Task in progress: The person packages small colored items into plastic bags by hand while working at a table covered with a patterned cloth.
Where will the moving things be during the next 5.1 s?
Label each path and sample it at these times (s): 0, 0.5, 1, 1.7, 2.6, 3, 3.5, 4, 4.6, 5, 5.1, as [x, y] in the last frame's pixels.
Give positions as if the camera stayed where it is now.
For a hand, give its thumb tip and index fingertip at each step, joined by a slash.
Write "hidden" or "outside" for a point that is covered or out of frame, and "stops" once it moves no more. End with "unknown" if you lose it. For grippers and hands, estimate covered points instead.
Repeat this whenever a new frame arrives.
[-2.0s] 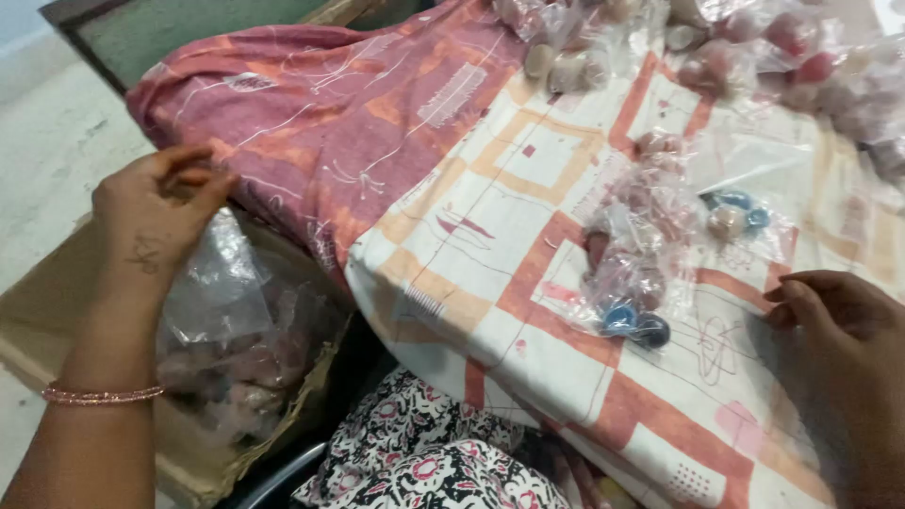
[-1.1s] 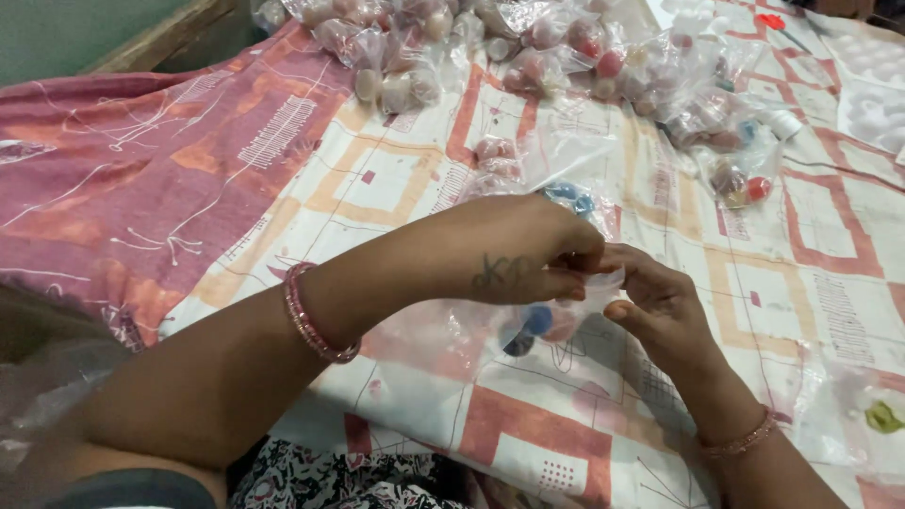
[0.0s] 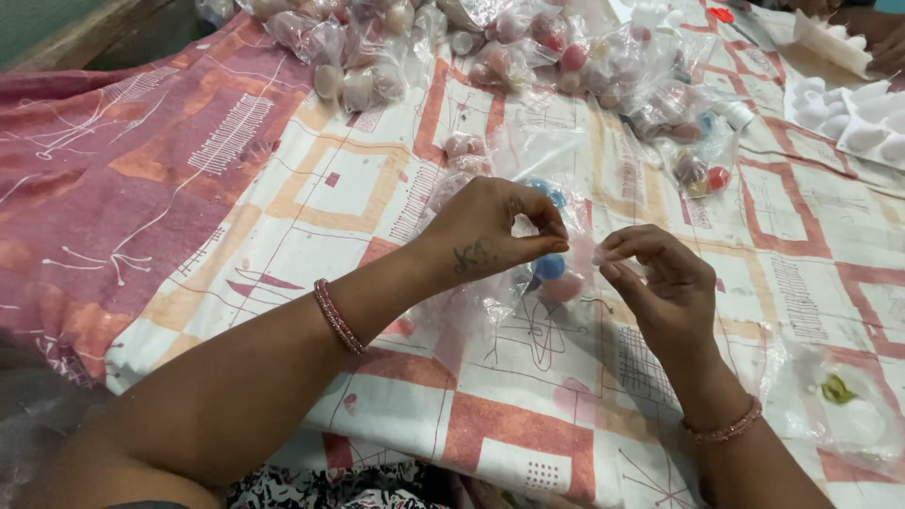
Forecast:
clear bag of red items: hidden hidden hidden hidden [461, 281] [461, 281] [495, 272] [559, 223] [570, 253] [574, 265] [570, 265]
bunch of empty clear plastic bags: [460, 311] [462, 321] [454, 296] [467, 299] [234, 359] [118, 389] [406, 307] [465, 303] [454, 307] [472, 328] [467, 335]
left hand: [563, 248]/[558, 234] [574, 260]/[562, 245] [546, 226]/[537, 211] [564, 240]/[547, 228] unknown
right hand: [606, 268]/[613, 254] [587, 269]/[594, 259] [614, 248]/[623, 242] [597, 264]/[583, 259] [602, 257]/[584, 253] [592, 258]/[578, 255] [581, 270]/[574, 261] [616, 249]/[595, 228] [652, 230]/[645, 232] [615, 264]/[598, 243] [606, 271]/[596, 243]

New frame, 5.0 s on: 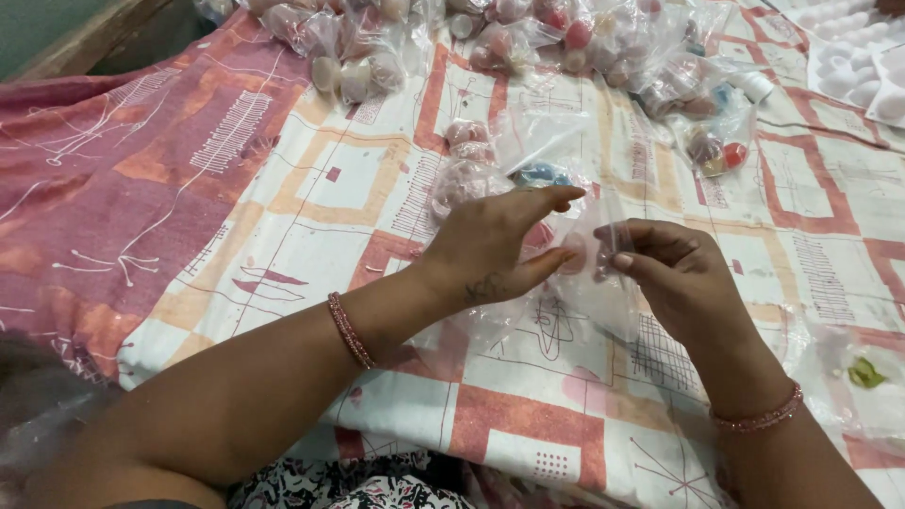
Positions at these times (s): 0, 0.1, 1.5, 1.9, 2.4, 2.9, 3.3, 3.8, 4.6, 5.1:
clear bag of red items: [583, 257] [578, 258] [571, 283] [573, 279] [579, 263] [595, 281] [577, 252] [569, 251] [565, 241] [568, 237]
bunch of empty clear plastic bags: [478, 325] [473, 333] [474, 346] [474, 346] [478, 331] [474, 332] [479, 309] [472, 298] [463, 292] [462, 292]
left hand: [570, 253]/[574, 193] [576, 259]/[572, 214] [561, 255]/[565, 262] [563, 254]/[548, 262] [577, 250]/[589, 168] [564, 256]/[555, 255] [536, 219]/[526, 219] [521, 216]/[507, 216] [513, 211]/[499, 217] [518, 214]/[506, 217]
right hand: [624, 255]/[607, 234] [615, 263]/[605, 235] [574, 281]/[577, 274] [589, 266]/[586, 269] [631, 255]/[615, 261] [662, 211]/[631, 225] [625, 245]/[596, 237] [600, 269]/[601, 250] [624, 247]/[617, 240] [616, 246]/[611, 241]

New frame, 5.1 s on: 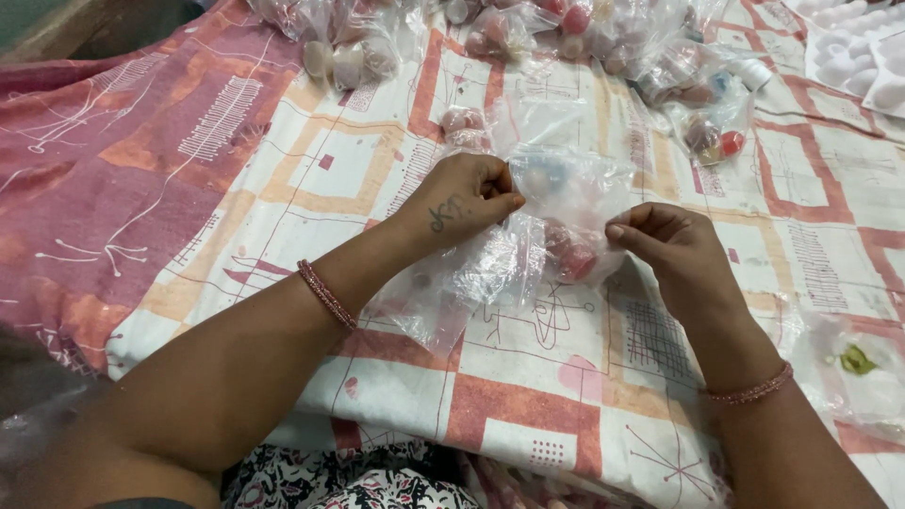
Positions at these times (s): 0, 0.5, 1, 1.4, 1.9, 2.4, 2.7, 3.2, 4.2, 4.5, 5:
clear bag of red items: [570, 226] [571, 230] [572, 235] [569, 233] [575, 231] [575, 235] [579, 248] [573, 266] [579, 270] [578, 225] outside
bunch of empty clear plastic bags: [464, 280] [461, 281] [472, 286] [453, 282] [453, 284] [471, 283] [483, 281] [486, 296] [501, 308] [439, 296] outside
left hand: [520, 202]/[508, 206] [515, 205]/[506, 208] [520, 210]/[510, 210] [513, 208]/[501, 208] [513, 209]/[503, 205] [524, 208]/[514, 202] [539, 190]/[533, 182] [555, 215]/[544, 202] [576, 234]/[576, 222] [510, 186]/[519, 178] outside
right hand: [618, 235]/[612, 230] [618, 243]/[624, 239] [605, 249]/[607, 227] [632, 230]/[628, 226] [662, 201]/[656, 199] [616, 228]/[602, 227] [648, 218]/[641, 218] [636, 235]/[636, 227] [623, 243]/[629, 233] [705, 210]/[695, 213] [625, 203]/[619, 219]

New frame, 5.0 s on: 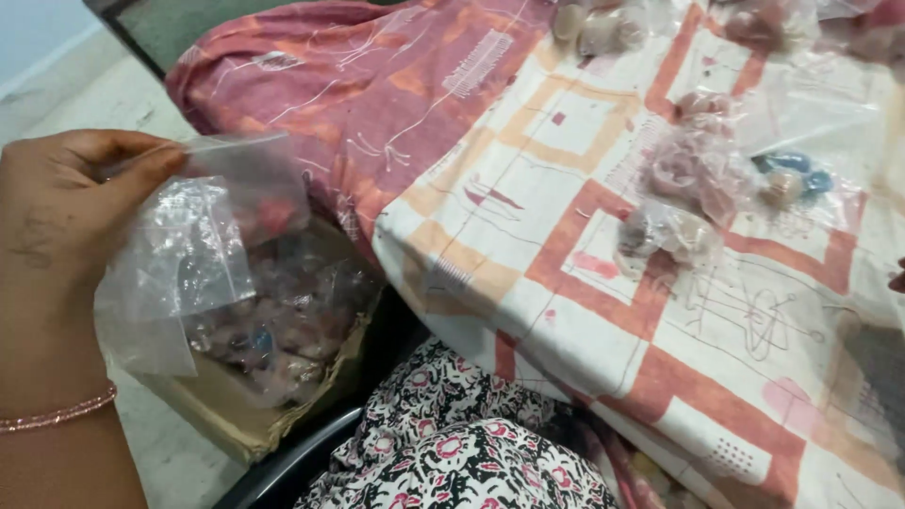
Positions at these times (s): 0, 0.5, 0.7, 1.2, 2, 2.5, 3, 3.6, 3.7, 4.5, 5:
clear bag of beige items: [665, 235] [665, 235] [665, 235] [685, 252] [833, 252] [861, 298] [803, 327] [777, 309] [775, 308] [762, 299] [765, 298]
bunch of empty clear plastic bags: [172, 269] [207, 308] [384, 307] [561, 298] [623, 288] [625, 287] [653, 313] [640, 303] [639, 304] [629, 292] [636, 291]
left hand: [181, 154]/[175, 146] [285, 214]/[278, 194] [504, 243]/[503, 203] [662, 255]/[670, 240] [775, 223]/[775, 225] [797, 210]/[756, 234] [803, 305]/[802, 257] [776, 259]/[743, 259] [777, 269]/[751, 266] [779, 247]/[758, 238] [766, 235]/[760, 228]
right hand: [853, 243]/[836, 260] [886, 266]/[873, 277] [861, 284]/[862, 281] [819, 294]/[825, 278] outside/[903, 260] outside [863, 292]/[851, 282] [843, 306]/[829, 303] [834, 299]/[825, 303] [861, 280]/[847, 278] [863, 277]/[873, 273]

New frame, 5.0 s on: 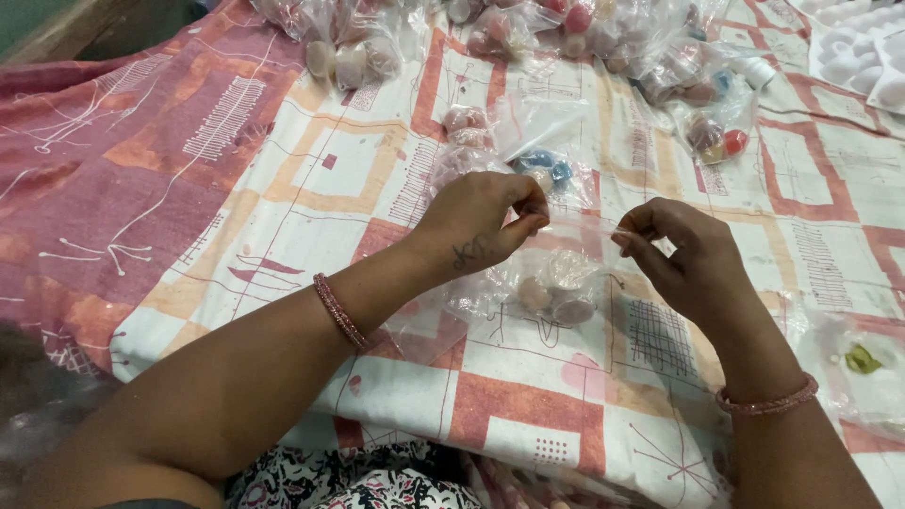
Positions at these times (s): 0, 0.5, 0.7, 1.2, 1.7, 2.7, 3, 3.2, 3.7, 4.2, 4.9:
clear bag of beige items: [560, 276] [563, 280] [559, 279] [558, 285] [556, 281] [496, 211] outside outside hidden hidden hidden
clear bag of dusty pink items: [462, 165] [462, 165] [462, 165] [462, 165] [462, 165] [462, 165] [462, 165] [462, 165] [462, 165] [495, 194] [541, 227]
bunch of empty clear plastic bags: [455, 303] [455, 311] [454, 311] [473, 321] [467, 317] [392, 314] outside outside outside [442, 278] [452, 281]
left hand: [542, 222]/[538, 216] [561, 241]/[554, 216] [560, 238]/[552, 226] [570, 247]/[563, 235] [561, 237]/[557, 226] [492, 185]/[476, 185] outside outside outside [496, 212]/[505, 178] [541, 187]/[554, 182]
right hand: [620, 238]/[625, 233] [608, 243]/[622, 232] [596, 247]/[608, 236] [584, 254]/[596, 240] [595, 244]/[611, 241] [644, 223]/[643, 224] [604, 225]/[604, 222] [577, 229]/[577, 226] [607, 236]/[608, 232] [608, 240]/[607, 236] [589, 267]/[580, 221]

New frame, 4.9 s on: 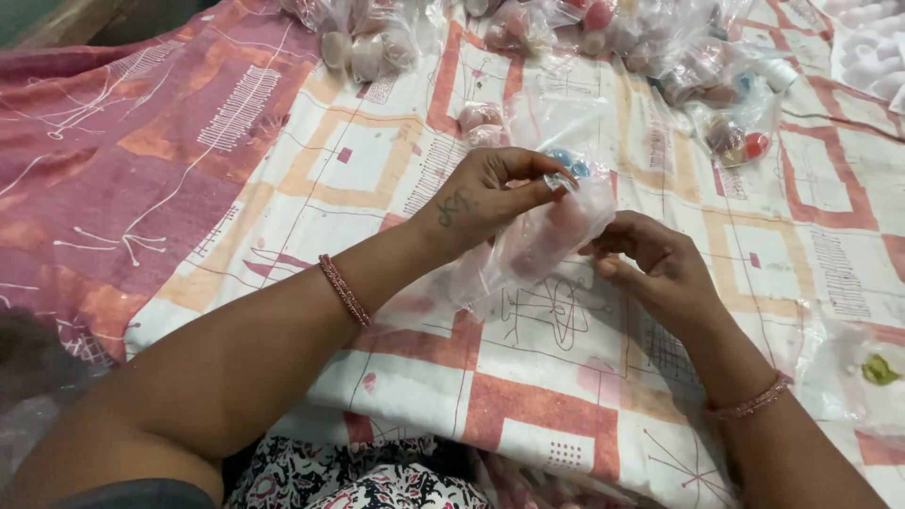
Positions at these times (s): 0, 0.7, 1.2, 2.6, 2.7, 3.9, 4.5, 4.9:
clear bag of dusty pink items: [554, 230] [637, 263] [581, 272] [576, 266] [576, 266] [575, 270] stops
bunch of empty clear plastic bags: [464, 283] [471, 295] [450, 303] [467, 278] [467, 278] [456, 297] [460, 300] [462, 306]
left hand: [556, 190]/[570, 186] [566, 231]/[582, 216] [563, 231]/[562, 234] [566, 197]/[558, 200] [565, 196]/[557, 198] [577, 217]/[576, 204] [587, 235]/[587, 210] [584, 228]/[580, 212]
right hand: [603, 272]/[595, 225] [707, 212]/[688, 235] [651, 231]/[640, 216] [678, 229]/[674, 223] [681, 231]/[675, 223] [662, 236]/[667, 229] [655, 245]/[664, 247] [640, 248]/[649, 239]

